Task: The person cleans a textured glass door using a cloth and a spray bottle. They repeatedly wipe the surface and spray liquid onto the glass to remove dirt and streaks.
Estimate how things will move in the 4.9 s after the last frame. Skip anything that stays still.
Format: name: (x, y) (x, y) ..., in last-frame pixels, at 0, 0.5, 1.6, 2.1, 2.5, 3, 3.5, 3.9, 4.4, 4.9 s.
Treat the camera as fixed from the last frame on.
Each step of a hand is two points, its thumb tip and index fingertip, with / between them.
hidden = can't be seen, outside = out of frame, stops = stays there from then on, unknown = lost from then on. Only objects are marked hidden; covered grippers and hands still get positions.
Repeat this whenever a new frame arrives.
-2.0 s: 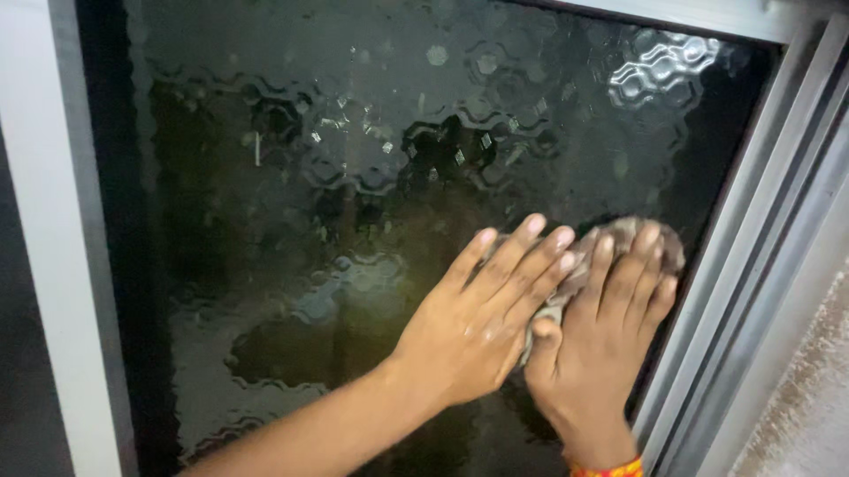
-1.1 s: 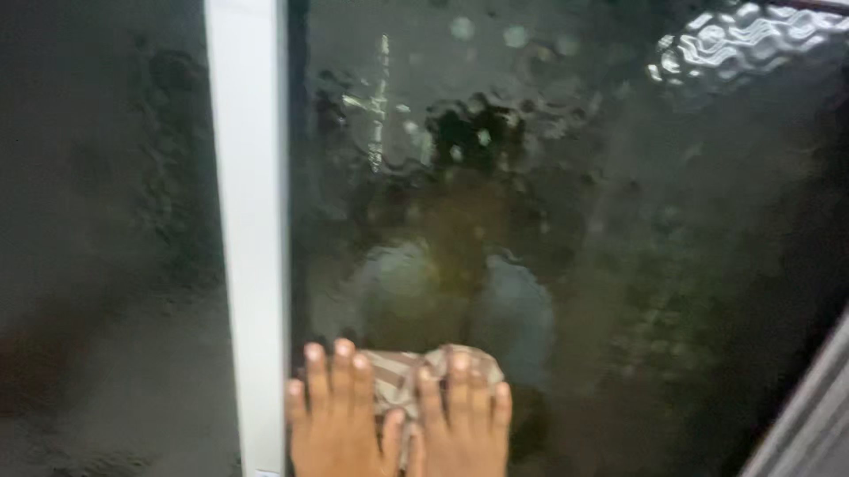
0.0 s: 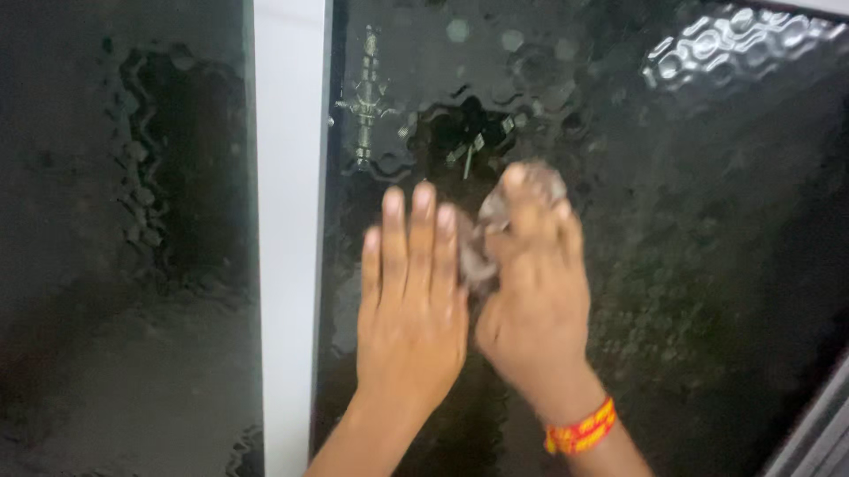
brown and white striped cloth: (497, 232) (441, 140) (383, 27) (442, 26) (563, 163) (717, 335) (789, 358) outside (817, 415) (681, 396)
left hand: (455, 292)/(437, 219) (410, 204)/(382, 130) (367, 113)/(344, 20) (412, 95)/outside (517, 216)/(520, 127) (655, 350)/(717, 280) (733, 377)/(797, 300) (818, 401)/outside (764, 437)/(837, 372) (598, 415)/(633, 355)
right hand: (501, 267)/(496, 226) (431, 202)/(434, 125) (387, 92)/outside (426, 94)/outside (548, 202)/(561, 115) (689, 372)/(763, 301) (751, 393)/(844, 335) (843, 375)/outside (769, 436)/(839, 378) (650, 431)/(712, 366)

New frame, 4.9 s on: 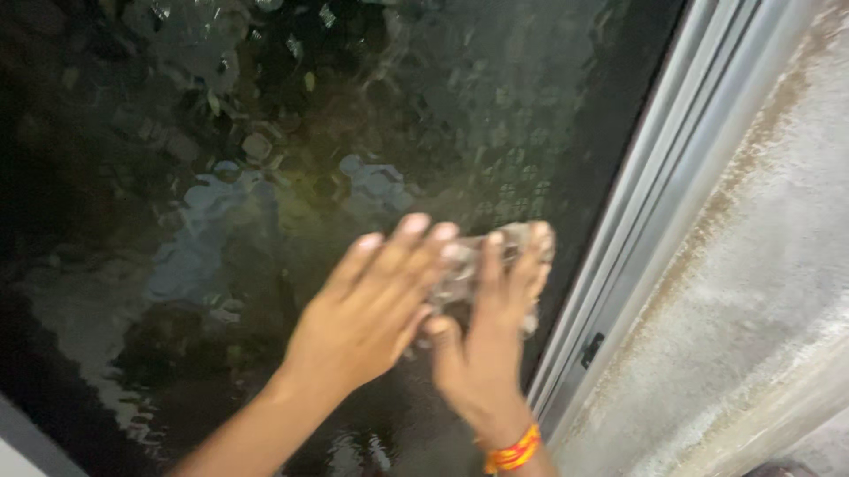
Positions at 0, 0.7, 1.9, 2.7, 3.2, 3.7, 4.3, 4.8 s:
brown and white striped cloth: (478, 281) (335, 378) (549, 305) (554, 299) (508, 310) (399, 341) (283, 337) (199, 297)
left hand: (417, 317)/(437, 251) (315, 426)/(285, 373) (482, 347)/(482, 307) (521, 313)/(526, 273) (452, 341)/(463, 312) (344, 367)/(347, 339) (206, 358)/(185, 336) (126, 376)/(98, 327)
right hand: (442, 324)/(497, 246) (331, 407)/(362, 341) (475, 325)/(530, 270) (494, 312)/(509, 256) (455, 308)/(481, 255) (342, 338)/(393, 287) (231, 358)/(226, 306) (147, 348)/(120, 295)

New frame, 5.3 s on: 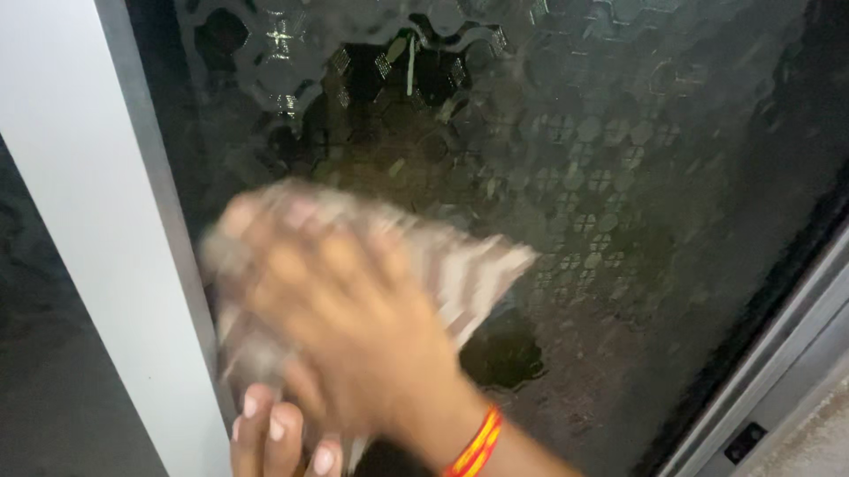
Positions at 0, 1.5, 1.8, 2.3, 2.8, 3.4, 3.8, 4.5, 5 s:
brown and white striped cloth: (352, 291) (715, 349) (624, 424) (667, 387) (666, 416) (669, 401) (727, 319) (546, 356) (404, 337)
left hand: (355, 438)/(328, 406) (582, 360)/(621, 289) (610, 346)/(652, 277) (642, 332)/(699, 269) (657, 340)/(697, 274) (623, 357)/(625, 329) (587, 362)/(596, 331) (460, 397)/(446, 338) (354, 467)/(301, 400)
right hand: (292, 356)/(269, 268) (641, 348)/(712, 284) (581, 420)/(625, 365) (640, 379)/(651, 347) (625, 395)/(642, 387) (663, 394)/(660, 381) (684, 337)/(690, 293) (514, 392)/(523, 326) (369, 399)/(369, 324)

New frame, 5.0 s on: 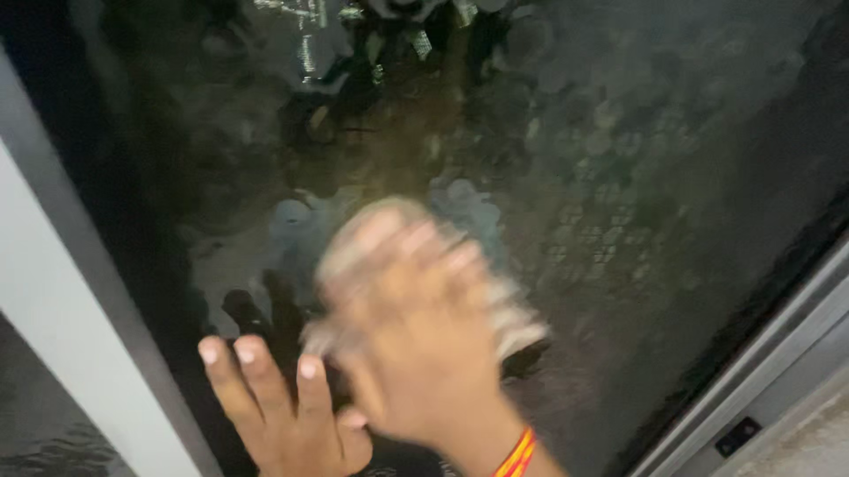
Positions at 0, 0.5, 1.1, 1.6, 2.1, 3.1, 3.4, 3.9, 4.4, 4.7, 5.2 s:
brown and white striped cloth: (414, 294) (351, 225) (335, 284) (463, 435) (536, 426) (560, 424) (530, 407) (510, 419) (536, 402) (450, 424) (458, 431)
left hand: (353, 410)/(306, 344) (278, 391)/(217, 363) (282, 396)/(229, 358) (389, 435)/(387, 387) (463, 433)/(466, 392) (460, 440)/(459, 401) (454, 438)/(456, 400) (449, 457)/(451, 418) (423, 458)/(424, 425) (379, 421)/(365, 406) (362, 438)/(367, 412)
right hand: (374, 350)/(379, 279) (291, 296)/(292, 197) (274, 346)/(266, 266) (430, 449)/(438, 399) (513, 439)/(542, 393) (527, 430)/(560, 396) (508, 423)/(551, 385) (483, 424)/(490, 387) (491, 413)/(498, 378) (436, 436)/(429, 401) (447, 448)/(437, 409)

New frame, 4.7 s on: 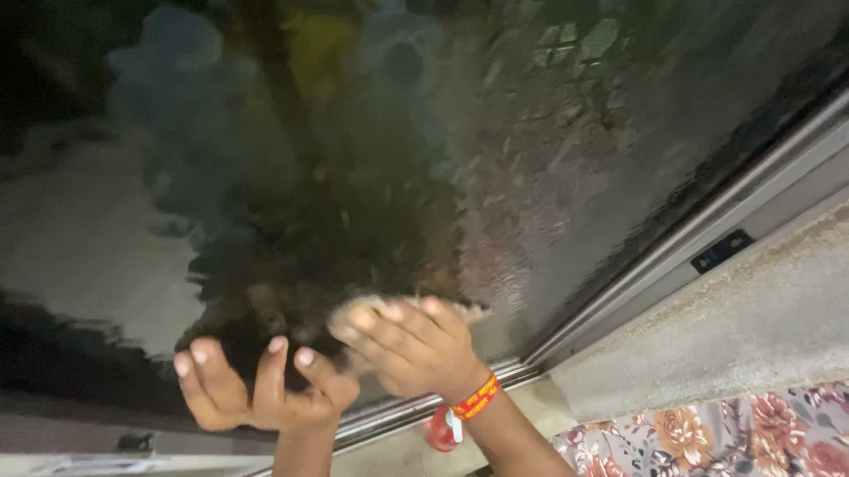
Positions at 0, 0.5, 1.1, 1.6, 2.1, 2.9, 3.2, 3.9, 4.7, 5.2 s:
brown and white striped cloth: (398, 322) (411, 322) (432, 355) (340, 381) (305, 401) (428, 350) (494, 295) (575, 287) (604, 276) (599, 288)
left hand: (298, 347)/(274, 335) (285, 361)/(284, 335) (254, 429)/(251, 403) outside/(181, 465) outside (362, 429)/(360, 417) (436, 364)/(441, 342) (498, 306)/(502, 274) (567, 298)/(571, 262) (546, 301)/(554, 267)
right hand: (383, 335)/(369, 302) (399, 339)/(385, 302) (382, 368)/(388, 329) (285, 411)/(299, 372) (264, 426)/(278, 383) (353, 374)/(412, 330) (415, 333)/(463, 298) (527, 297)/(591, 268) (554, 290)/(617, 267) (553, 301)/(613, 279)

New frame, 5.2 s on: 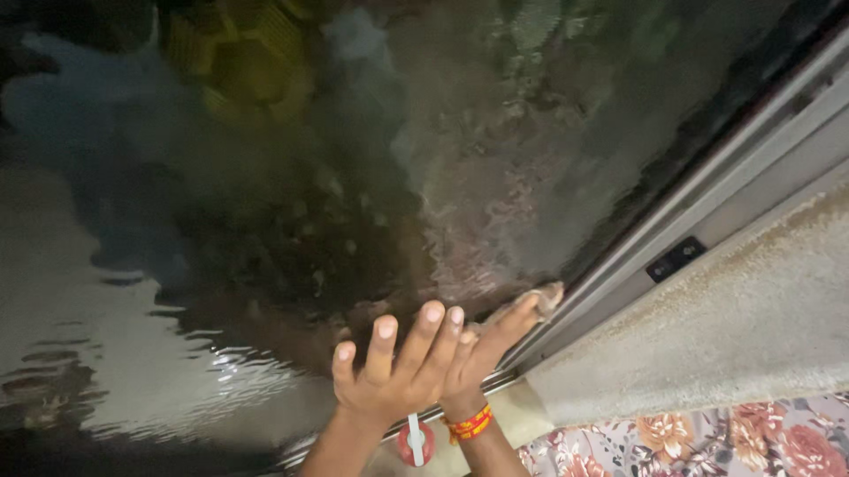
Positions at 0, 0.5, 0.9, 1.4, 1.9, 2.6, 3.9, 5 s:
brown and white striped cloth: (520, 313) (510, 346) (467, 382) (433, 352) (371, 334) (394, 390) (242, 450) (267, 446)
left hand: (456, 336)/(453, 303) (451, 364)/(457, 333) (326, 409)/(342, 375) (321, 418)/(330, 403) (314, 436)/(316, 437) (285, 465)/(286, 430) outside (272, 476)/(257, 453)
right hand: (474, 331)/(535, 301) (469, 354)/(529, 325) (458, 373)/(520, 334) (374, 372)/(422, 332) (316, 388)/(330, 330) (341, 392)/(377, 344) (298, 431)/(307, 385) (283, 465)/(287, 420)

